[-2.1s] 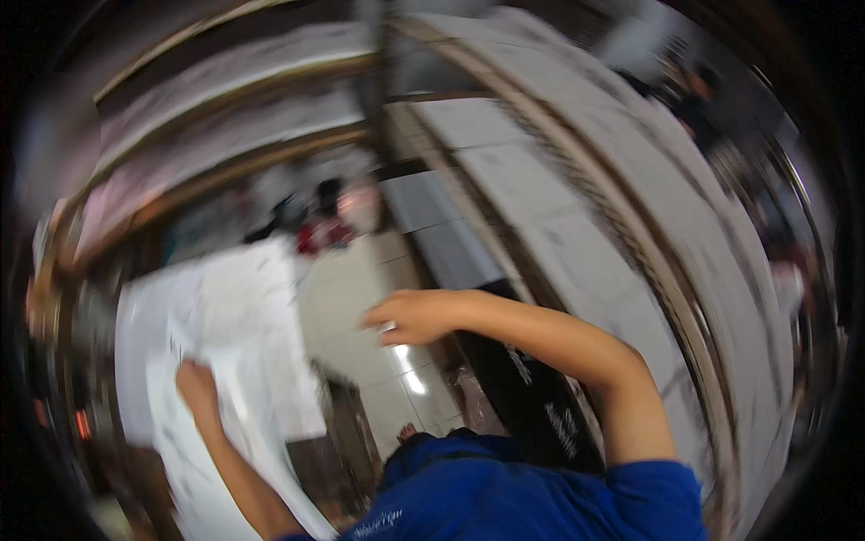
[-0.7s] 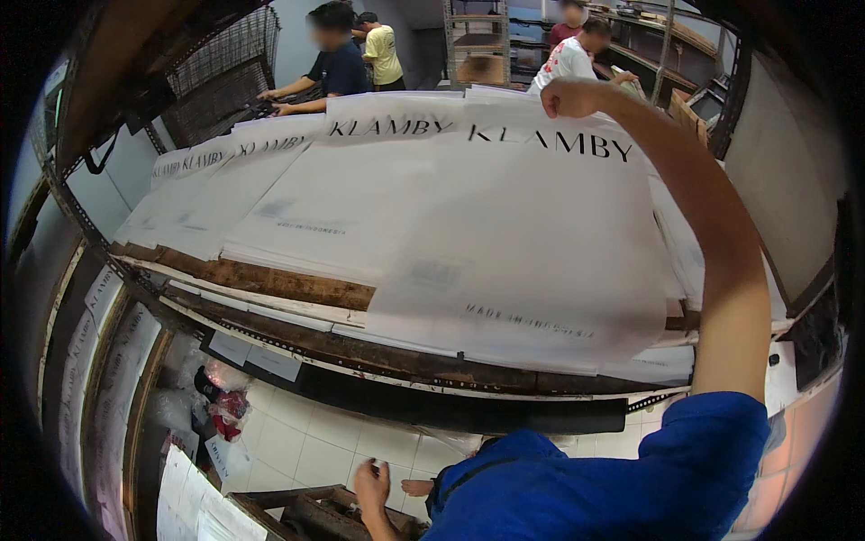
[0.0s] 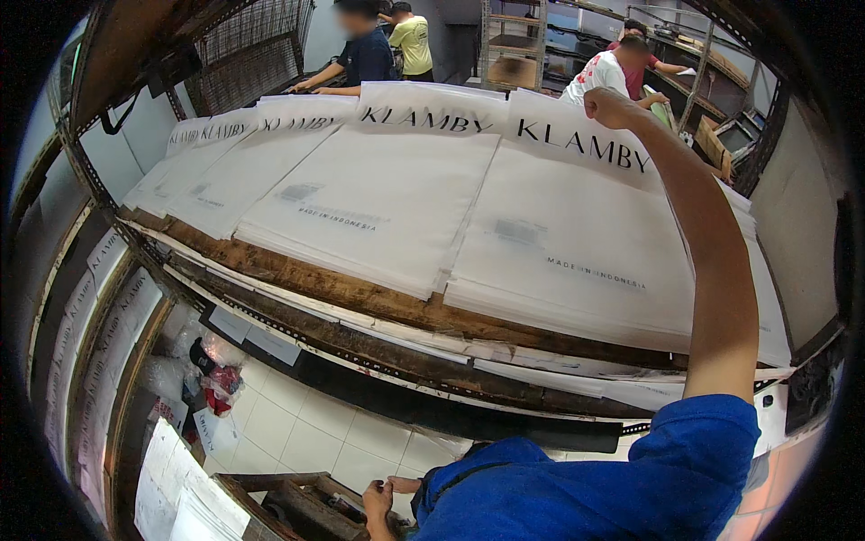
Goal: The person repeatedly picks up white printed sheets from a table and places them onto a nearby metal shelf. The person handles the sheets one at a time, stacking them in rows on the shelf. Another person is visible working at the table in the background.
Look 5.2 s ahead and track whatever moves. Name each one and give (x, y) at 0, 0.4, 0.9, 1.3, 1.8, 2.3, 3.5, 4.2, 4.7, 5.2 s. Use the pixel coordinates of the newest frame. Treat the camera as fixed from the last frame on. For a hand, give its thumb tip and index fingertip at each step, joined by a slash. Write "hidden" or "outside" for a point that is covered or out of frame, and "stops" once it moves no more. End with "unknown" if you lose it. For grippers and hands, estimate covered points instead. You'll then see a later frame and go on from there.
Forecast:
white KLAMBY printed sheet: hidden hidden hidden hidden hidden hidden outside (223, 434) (488, 336) (743, 292)
left hand: (388, 483)/(380, 484) (346, 473)/(337, 470) (273, 490)/(267, 488) (254, 505)/(251, 504) (223, 515)/(225, 515) outside outside (233, 452)/(222, 437) (247, 427)/(243, 419) (380, 429)/(375, 423)
right hand: (599, 112)/(593, 113) (482, 48)/(488, 47) (129, 390)/(130, 396) (256, 427)/(260, 429) (361, 412)/(365, 408) (282, 418)/(283, 418) (295, 407)/(299, 406) (214, 415)/(208, 415) (706, 212)/(692, 202) (759, 170)/(755, 173)

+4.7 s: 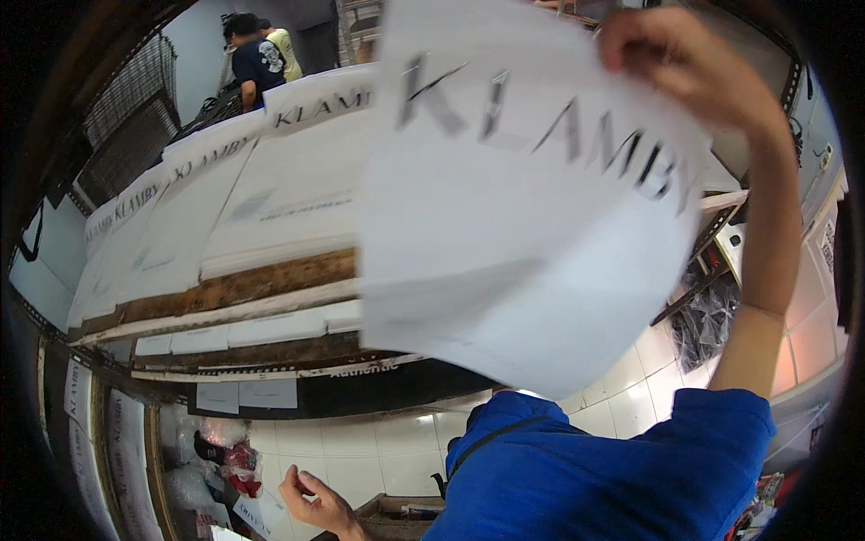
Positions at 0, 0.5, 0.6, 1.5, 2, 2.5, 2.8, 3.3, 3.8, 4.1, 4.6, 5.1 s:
white KLAMBY printed sheet: (520, 210) (669, 148) (658, 145) (647, 139) hidden hidden hidden hidden hidden hidden hidden hidden
left hand: (302, 476)/(293, 470) (419, 409)/(411, 407) (430, 407)/(423, 405) (437, 430)/(426, 428) (390, 496)/(378, 498) outside outside outside outside stops
right hand: (625, 74)/(613, 70) (646, 53)/(643, 57) (634, 61)/(631, 65) (570, 22)/(567, 24) (185, 364)/(182, 379) (281, 522)/(280, 520) (375, 427)/(381, 424) (352, 423)/(354, 422) (354, 421)/(355, 420) (343, 425)/(346, 424) (340, 436)/(342, 436) (342, 427)/(343, 427)

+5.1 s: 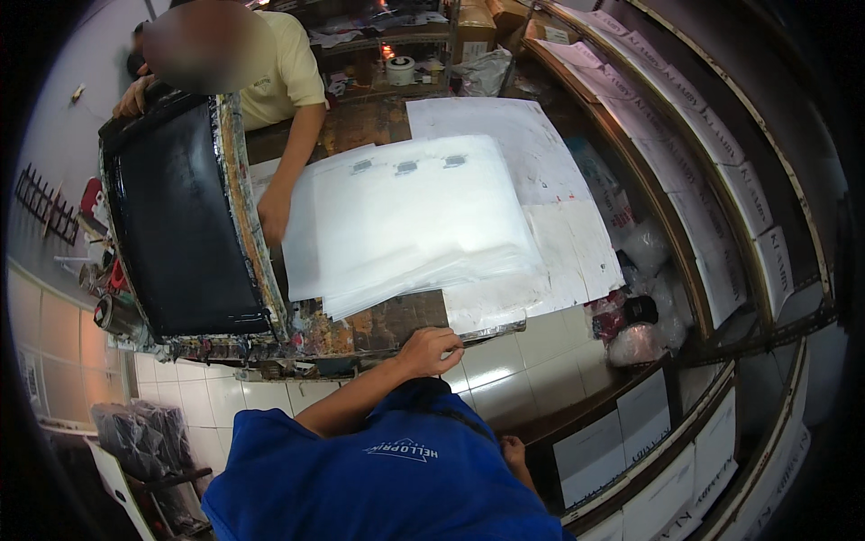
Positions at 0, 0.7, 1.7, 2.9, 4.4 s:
white KLAMBY printed sheet: hidden (284, 209) (390, 200) (430, 187) outside
left hand: (458, 351)/(457, 348) (436, 268)/(435, 262) (498, 201)/(495, 197) (525, 189)/(523, 183) (393, 469)/(397, 462)
right hand: (503, 439)/(503, 438) (509, 433)/(509, 430) (495, 450)/(494, 449) (514, 429)/(509, 431) outside

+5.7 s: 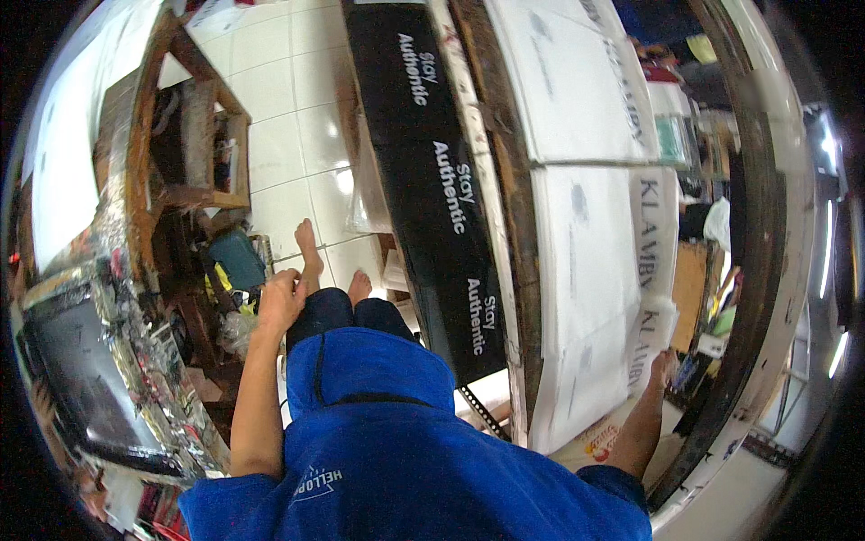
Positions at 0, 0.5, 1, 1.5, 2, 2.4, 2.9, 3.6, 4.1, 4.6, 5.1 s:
white KLAMBY printed sheet: (595, 385) (599, 368) stops
white KLAMBY printed sheet: hidden hidden hidden hidden hidden hidden hidden (69, 100) (79, 111) hidden outside
left hand: (302, 283)/(297, 279) (290, 250)/(285, 246) (199, 171)/(199, 168) (142, 127)/(143, 124) (144, 136)/(145, 133) (156, 122)/(155, 126) (81, 114)/(82, 117) unknown
right hand: (665, 349)/(666, 347) (676, 229)/(675, 222) (387, 64)/(381, 57) (374, 198)/(375, 197) (373, 182)/(377, 188) (352, 119)/(356, 123) (335, 82)/(335, 84) (360, 92)/(360, 93) (356, 94)/(360, 98) outside outside

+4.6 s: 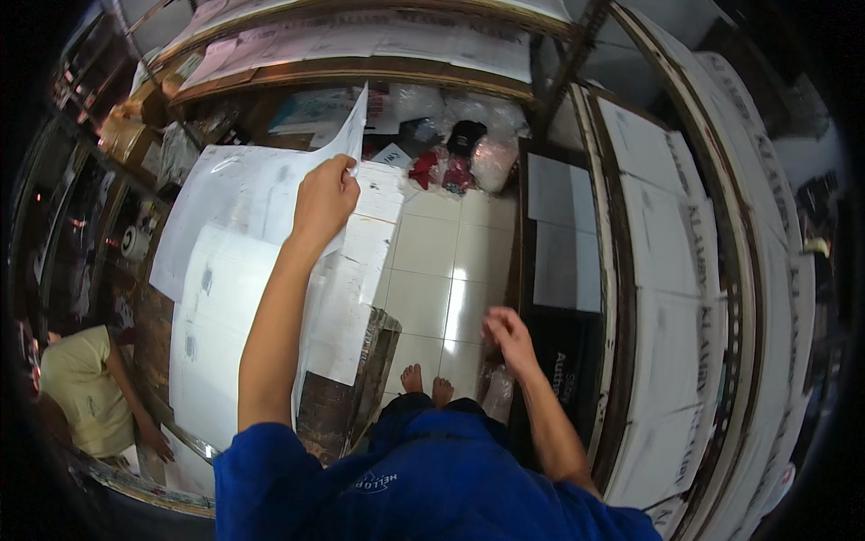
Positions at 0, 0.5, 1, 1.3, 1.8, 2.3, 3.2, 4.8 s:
white KLAMBY printed sheet: (311, 223) (501, 319) (570, 506) outside outside stops
left hand: (351, 182)/(352, 168) (503, 402)/(520, 390) (479, 467)/(485, 457) (463, 463)/(465, 454) (440, 472)/(440, 464) (443, 469)/(443, 460) (398, 457)/(391, 447) (276, 240)/(273, 223)
right hand: (492, 325)/(489, 317) (536, 379)/(531, 362) (608, 532)/(609, 526) outside outside/(668, 540) (676, 535)/(678, 532) (556, 393)/(552, 379) (466, 338)/(464, 319)

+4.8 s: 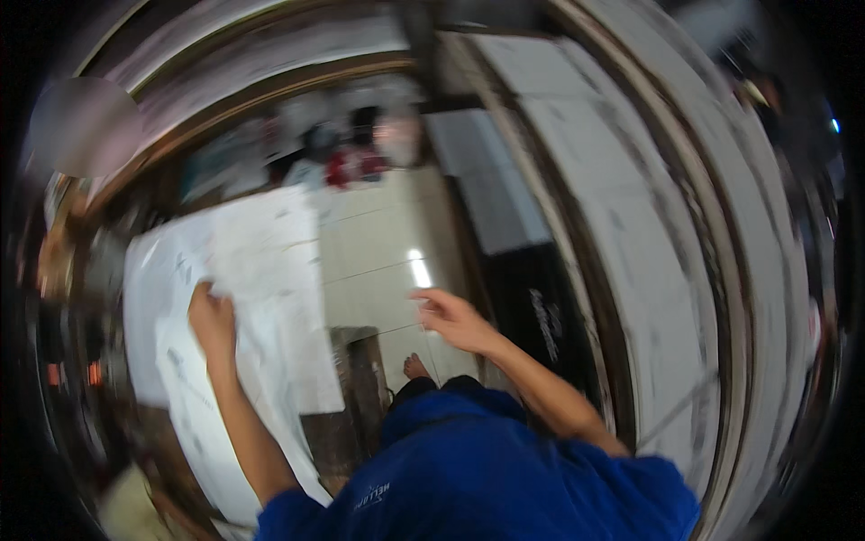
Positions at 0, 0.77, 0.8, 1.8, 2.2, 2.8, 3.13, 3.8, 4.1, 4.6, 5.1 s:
white KLAMBY printed sheet: (223, 372) (526, 359) (538, 368) (653, 367) (655, 368) (661, 363) stops
white KLAMBY printed sheet: hidden hidden hidden hidden hidden hidden hidden (235, 533) (235, 533) (194, 382) (209, 367)
left hand: (219, 299)/(210, 283) (533, 420)/(543, 404) (531, 422)/(540, 406) (452, 449)/(449, 441) (453, 441)/(449, 434) (450, 433)/(445, 425) (431, 411)/(424, 401) (340, 392)/(327, 383) (295, 384)/(282, 379) (216, 273)/(204, 285) (207, 278)/(202, 275)
right hand: (429, 320)/(421, 302) (604, 393)/(597, 383) (611, 395)/(605, 385) (720, 334)/(718, 331) (721, 331)/(719, 330) (722, 331)/(721, 330) (691, 288)/(690, 280) (437, 322)/(433, 321) (465, 306)/(466, 307) (472, 308)/(470, 308) (470, 313)/(469, 316)

